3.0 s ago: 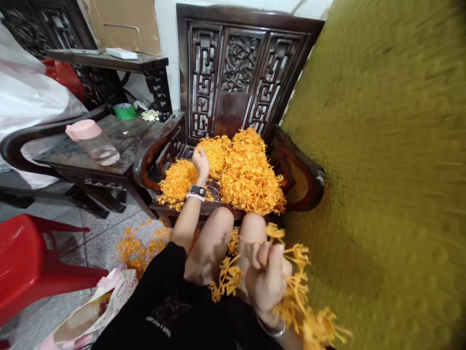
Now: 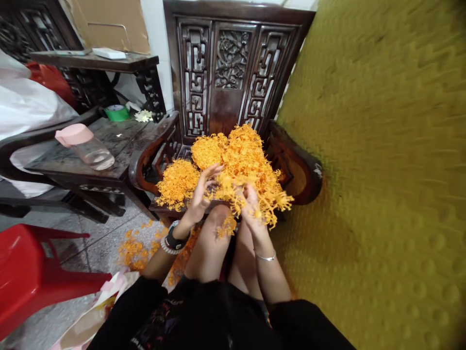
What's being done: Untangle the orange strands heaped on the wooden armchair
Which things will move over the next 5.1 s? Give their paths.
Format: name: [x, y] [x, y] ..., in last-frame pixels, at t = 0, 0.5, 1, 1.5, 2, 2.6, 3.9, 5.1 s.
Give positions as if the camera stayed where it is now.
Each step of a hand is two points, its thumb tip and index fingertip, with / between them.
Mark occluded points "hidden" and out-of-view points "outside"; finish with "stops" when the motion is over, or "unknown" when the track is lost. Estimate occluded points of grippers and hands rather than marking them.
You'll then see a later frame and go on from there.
branching orange strand bunch: [256, 197] [274, 191] [278, 192] [272, 177] [279, 143] [269, 133] [286, 171] [283, 166]
left hand: [209, 198]/[220, 167] [243, 219]/[243, 211] unknown

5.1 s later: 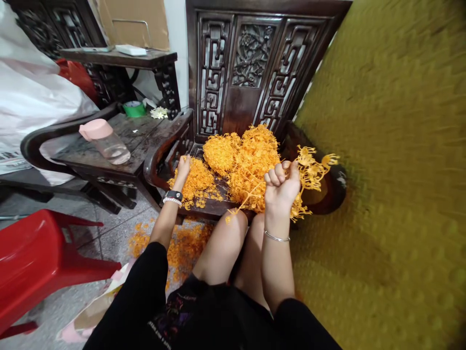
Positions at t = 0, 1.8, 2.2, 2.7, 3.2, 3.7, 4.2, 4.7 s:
branching orange strand bunch: [306, 173] [318, 166] [320, 168] [306, 162] [308, 162] [273, 215] [265, 221] [266, 218]
left hand: [189, 154]/[193, 159] [239, 212]/[229, 182] [239, 209]/[256, 214] [242, 223]/[247, 210] [187, 181]/[191, 174] [225, 176]/[227, 156] [242, 180]/[241, 185] [235, 166]/[247, 179]
right hand: [299, 155]/[286, 169] [318, 148]/[299, 163] [322, 150]/[302, 166] [305, 147]/[291, 161] [284, 157]/[288, 165] [259, 188]/[256, 195] [251, 199]/[251, 216] [258, 201]/[254, 222]

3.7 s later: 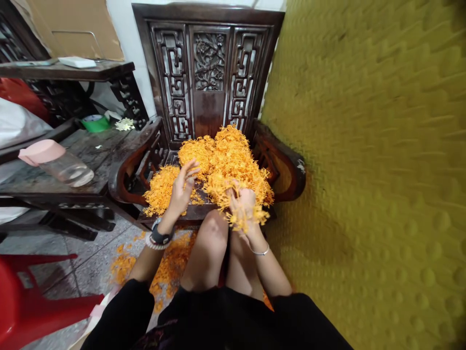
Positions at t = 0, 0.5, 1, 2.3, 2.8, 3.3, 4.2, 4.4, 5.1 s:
branching orange strand bunch: [244, 209] [237, 216] [238, 213] [229, 214] [231, 215] [259, 211] [241, 211] [238, 215] [239, 207]
left hand: [192, 179]/[194, 159] [211, 180]/[213, 185] [204, 167]/[218, 178] [226, 194]/[225, 197] [217, 165]/[207, 178] [182, 145]/[174, 158] [223, 187]/[215, 201] [191, 160]/[189, 176] [197, 175]/[204, 178]
right hand: [228, 185]/[227, 193] [221, 197]/[224, 213] [227, 198]/[228, 218] [215, 214]/[213, 215] [215, 199]/[210, 205] [242, 203]/[236, 206] unknown

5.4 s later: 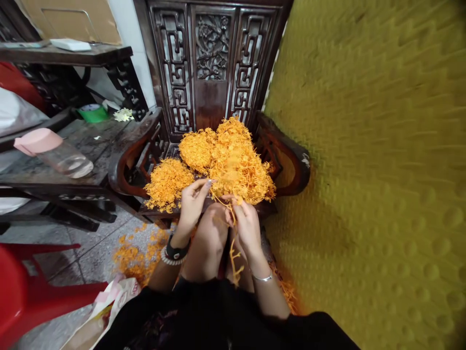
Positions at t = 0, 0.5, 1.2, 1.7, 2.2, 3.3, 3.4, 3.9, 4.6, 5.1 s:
branching orange strand bunch: [230, 209] [218, 210] [220, 201] [229, 229] [221, 232] [165, 223] [164, 219] [169, 220] [163, 236] [159, 222]
left hand: [211, 183]/[215, 183] [193, 180]/[194, 181] [211, 193]/[209, 192] [207, 197]/[205, 214] [199, 196]/[198, 215] [133, 191]/[144, 201] [141, 192]/[150, 203] [152, 195]/[159, 209] [120, 201]/[135, 228] [62, 211]/[113, 225]
right hand: [230, 202]/[224, 203] [229, 211]/[223, 206] [206, 197]/[219, 199] [226, 186]/[233, 211] [241, 175]/[240, 201] [155, 169]/[158, 174] [144, 184]/[148, 188] [141, 183]/[155, 195] [161, 169]/[169, 161] [213, 177]/[194, 187]

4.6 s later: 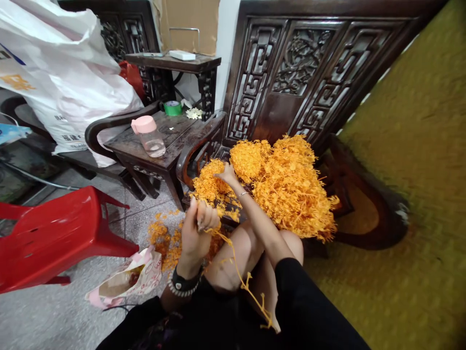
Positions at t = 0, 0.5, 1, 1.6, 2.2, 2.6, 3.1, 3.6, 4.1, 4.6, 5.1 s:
branching orange strand bunch: [224, 241] [221, 225] [243, 223] [256, 217] [269, 226] [269, 232] [272, 246] [274, 254] [274, 253] [306, 251] [330, 242]
left hand: [198, 195]/[200, 222] [161, 188]/[184, 212] [250, 243]/[243, 262] [235, 262]/[246, 268] [238, 212]/[244, 206] [263, 226]/[272, 224] [266, 251]/[268, 260] [265, 250]/[269, 258] [265, 242]/[267, 252] [273, 257]/[275, 259] [232, 249]/[237, 251]
right hand: [214, 170]/[222, 165] [278, 199]/[250, 200] [263, 197]/[261, 195] [279, 194]/[276, 199] [288, 190]/[291, 194] [288, 191]/[292, 197] [280, 195]/[287, 202] [283, 198]/[291, 207] [288, 194]/[293, 202] [328, 213]/[334, 223] unknown

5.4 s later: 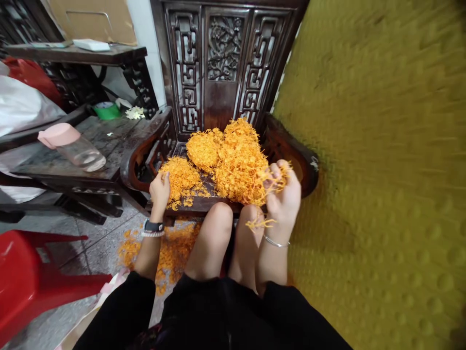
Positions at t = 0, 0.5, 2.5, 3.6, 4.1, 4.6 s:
branching orange strand bunch: [271, 190] [247, 197] [248, 217] [156, 238] hidden hidden
left hand: [168, 175]/[168, 177] [199, 168]/[207, 169] unknown
right hand: [281, 161]/[285, 171] [253, 159]/[244, 174] [254, 169]/[255, 194] [171, 170]/[173, 165] unknown

